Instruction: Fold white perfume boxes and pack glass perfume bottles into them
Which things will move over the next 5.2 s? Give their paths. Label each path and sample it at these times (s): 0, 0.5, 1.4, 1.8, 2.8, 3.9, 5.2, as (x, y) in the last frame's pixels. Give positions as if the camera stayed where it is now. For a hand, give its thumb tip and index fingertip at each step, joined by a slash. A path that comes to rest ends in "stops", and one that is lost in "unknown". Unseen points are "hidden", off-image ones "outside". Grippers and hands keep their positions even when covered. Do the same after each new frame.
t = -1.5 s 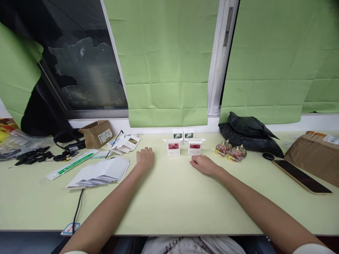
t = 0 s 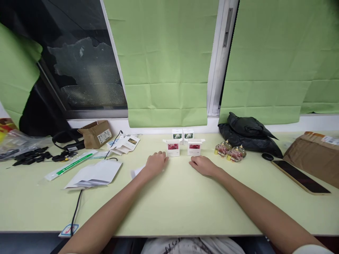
white cardboard box insert: (138, 172) (158, 177) (165, 177) (180, 182) (181, 175) (183, 160) (182, 156)
left hand: (167, 158)/(164, 159) (173, 161)/(169, 164) (173, 165)/(166, 164) (184, 168)/(181, 164) (184, 164)/(181, 162) (176, 149)/(179, 147) (174, 148)/(176, 145)
right hand: (191, 161)/(195, 167) (190, 161)/(195, 167) (190, 161)/(195, 167) (190, 162)/(194, 167) (191, 162)/(193, 167) (192, 173)/(184, 165) (191, 170)/(187, 167)

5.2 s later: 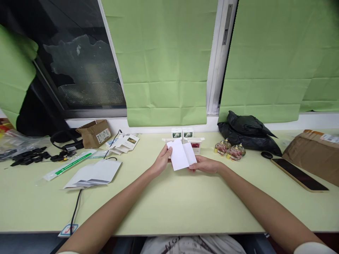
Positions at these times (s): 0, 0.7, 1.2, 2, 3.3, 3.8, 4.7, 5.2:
left hand: (173, 147)/(175, 144) (183, 159)/(177, 144) (182, 159)/(178, 146) (183, 159)/(181, 152) (181, 157)/(182, 153) (182, 158)/(181, 152) (182, 162)/(179, 153) (182, 164)/(178, 158)
right hand: (190, 169)/(186, 166) (191, 166)/(188, 166) (193, 155)/(189, 162) (188, 159)/(188, 157) (190, 153)/(191, 154) (189, 157)/(192, 157) (187, 156)/(186, 154) (187, 156)/(186, 152)

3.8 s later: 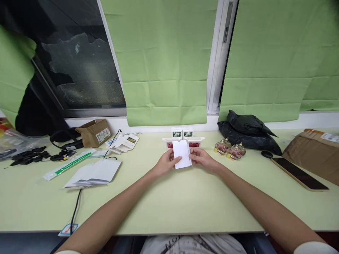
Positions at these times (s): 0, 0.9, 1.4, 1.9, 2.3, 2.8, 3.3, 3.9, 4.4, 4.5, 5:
white cardboard box insert: (182, 154) (182, 155) (182, 156) (186, 150) (188, 147) (187, 150) (184, 154) (184, 153) (183, 154) (182, 154) (180, 153)
white perfume box with red picture: (170, 145) (170, 145) (170, 145) (170, 145) (172, 147) (172, 150) (178, 156) stops
left hand: (182, 157)/(181, 152) (182, 161)/(179, 152) (182, 163)/(178, 158) (164, 146)/(159, 139) (172, 150)/(164, 139) (165, 151)/(169, 144) (167, 156)/(175, 148) (169, 157)/(177, 149) (170, 157)/(178, 150) stops
right hand: (189, 156)/(192, 157) (187, 156)/(186, 153) (187, 155)/(186, 151) (190, 151)/(192, 148) (191, 152)/(193, 146) (192, 155)/(195, 149) (188, 157)/(188, 151) (188, 156)/(187, 150) (188, 156)/(185, 153) stops

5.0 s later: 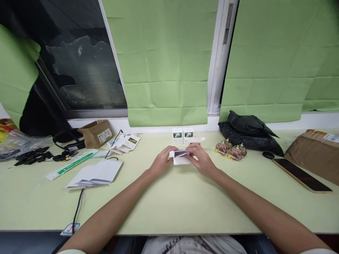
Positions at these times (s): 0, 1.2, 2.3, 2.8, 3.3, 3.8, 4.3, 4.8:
right hand: (188, 156)/(185, 153) (189, 155)/(186, 156) (189, 153)/(188, 155) (189, 154)/(189, 157) (187, 159)/(187, 158) (183, 168)/(186, 158) (185, 163)/(185, 155) (188, 157)/(185, 151)

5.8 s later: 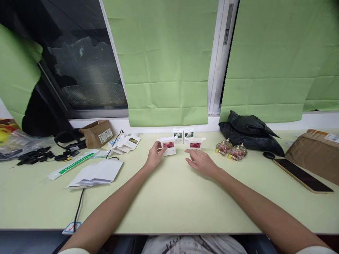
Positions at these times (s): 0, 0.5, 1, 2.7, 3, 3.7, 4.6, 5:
white cardboard box insert: (109, 170) (109, 170) (109, 170) (116, 164) (134, 163) (181, 159) stops
left hand: (167, 147)/(164, 144) (169, 149)/(165, 143) (156, 146)/(157, 149) (122, 170)/(119, 167) unknown
right hand: (188, 159)/(186, 153) (189, 160)/(187, 155) (189, 161)/(187, 156) (184, 166)/(183, 162) (184, 166)/(184, 162) (188, 158)/(185, 158) (187, 156)/(187, 151) (188, 155)/(188, 150)

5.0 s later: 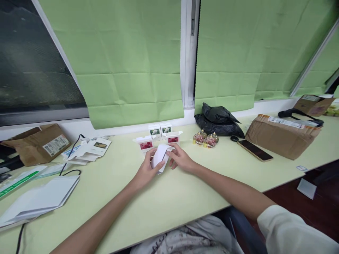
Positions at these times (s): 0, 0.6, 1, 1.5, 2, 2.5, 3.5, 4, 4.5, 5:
left hand: (163, 161)/(159, 150) (156, 156)/(156, 150) (144, 150)/(151, 147) (146, 151)/(151, 149) (155, 156)/(154, 149) (162, 162)/(158, 153) (160, 161)/(155, 153) stops
right hand: (167, 152)/(167, 146) (172, 153)/(171, 148) (171, 154)/(170, 152) (168, 172)/(167, 149) (170, 162)/(167, 150) (169, 159)/(168, 144) (167, 159)/(165, 158) (168, 159)/(164, 156) (167, 160)/(163, 152) (168, 161)/(168, 149)

